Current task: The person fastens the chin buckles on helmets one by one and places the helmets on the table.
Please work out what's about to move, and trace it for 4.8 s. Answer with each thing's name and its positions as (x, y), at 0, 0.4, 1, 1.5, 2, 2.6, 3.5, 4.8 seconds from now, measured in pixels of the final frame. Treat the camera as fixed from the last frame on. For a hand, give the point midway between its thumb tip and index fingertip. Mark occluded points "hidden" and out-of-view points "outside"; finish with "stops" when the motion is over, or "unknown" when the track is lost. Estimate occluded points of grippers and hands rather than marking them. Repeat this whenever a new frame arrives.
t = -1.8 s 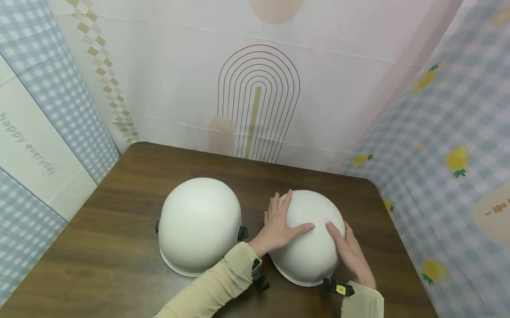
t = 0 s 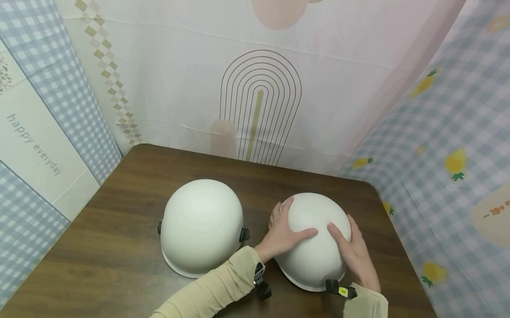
white helmet with chin strap: (312, 241) (316, 242) (320, 243) (324, 246) (323, 246) (323, 245) (321, 243) (323, 241)
left hand: (305, 211) (304, 211) (302, 211) (299, 212) (297, 214) (295, 213) (292, 213) unknown
right hand: (343, 219) (345, 219) (349, 217) (351, 220) stops

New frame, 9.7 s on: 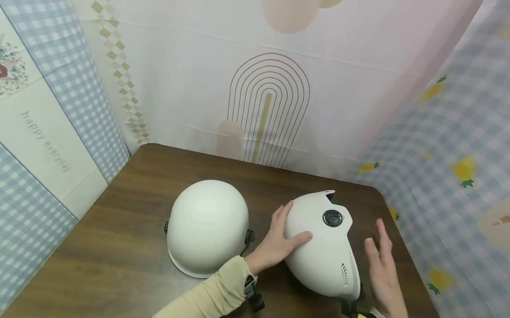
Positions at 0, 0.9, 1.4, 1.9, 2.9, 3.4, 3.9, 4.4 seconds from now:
white helmet with chin strap: (320, 245) (318, 245) (311, 244) (312, 246) (313, 249) stops
left hand: (301, 214) (298, 218) (289, 216) (286, 219) (279, 220) (279, 221) (275, 220) (282, 207)
right hand: (369, 226) (344, 247) (340, 245) (340, 243) (349, 238) (351, 236) (354, 235) (361, 240)

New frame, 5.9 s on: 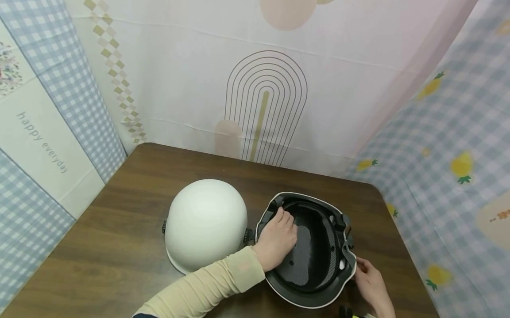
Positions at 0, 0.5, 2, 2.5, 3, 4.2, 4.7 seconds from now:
left hand: (290, 230) (291, 232) (297, 220) (294, 215) (295, 212) (301, 218) (304, 221)
right hand: (353, 257) (346, 271) (390, 257) unknown

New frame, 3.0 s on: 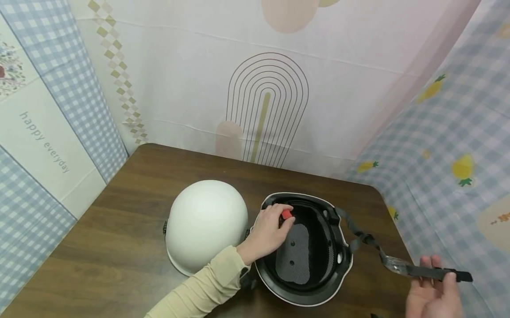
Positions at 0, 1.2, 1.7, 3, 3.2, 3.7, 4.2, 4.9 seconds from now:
left hand: (296, 213) (302, 219) (305, 222) (307, 226) (307, 227) (305, 229) (306, 233) (301, 226)
right hand: (452, 268) (337, 228) (321, 225) (311, 225) (311, 227) (308, 229) (308, 230) (313, 228)

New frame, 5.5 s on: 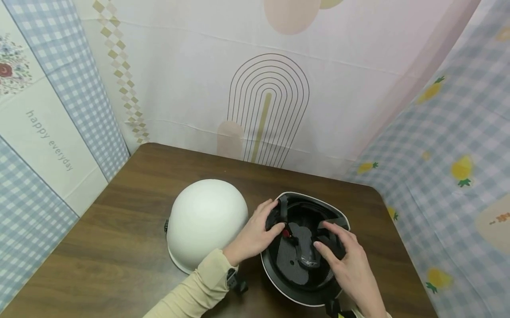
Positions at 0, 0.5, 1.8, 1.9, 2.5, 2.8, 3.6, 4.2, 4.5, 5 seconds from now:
white helmet with chin strap: (307, 248) (307, 245) (311, 249) (311, 249) (312, 248) (312, 247) (306, 244) (303, 242) (300, 241) (293, 239)
right hand: (320, 233) (321, 238) (271, 247) (271, 247) (272, 245) (273, 244) (275, 243) (281, 240) (284, 238) (293, 235)

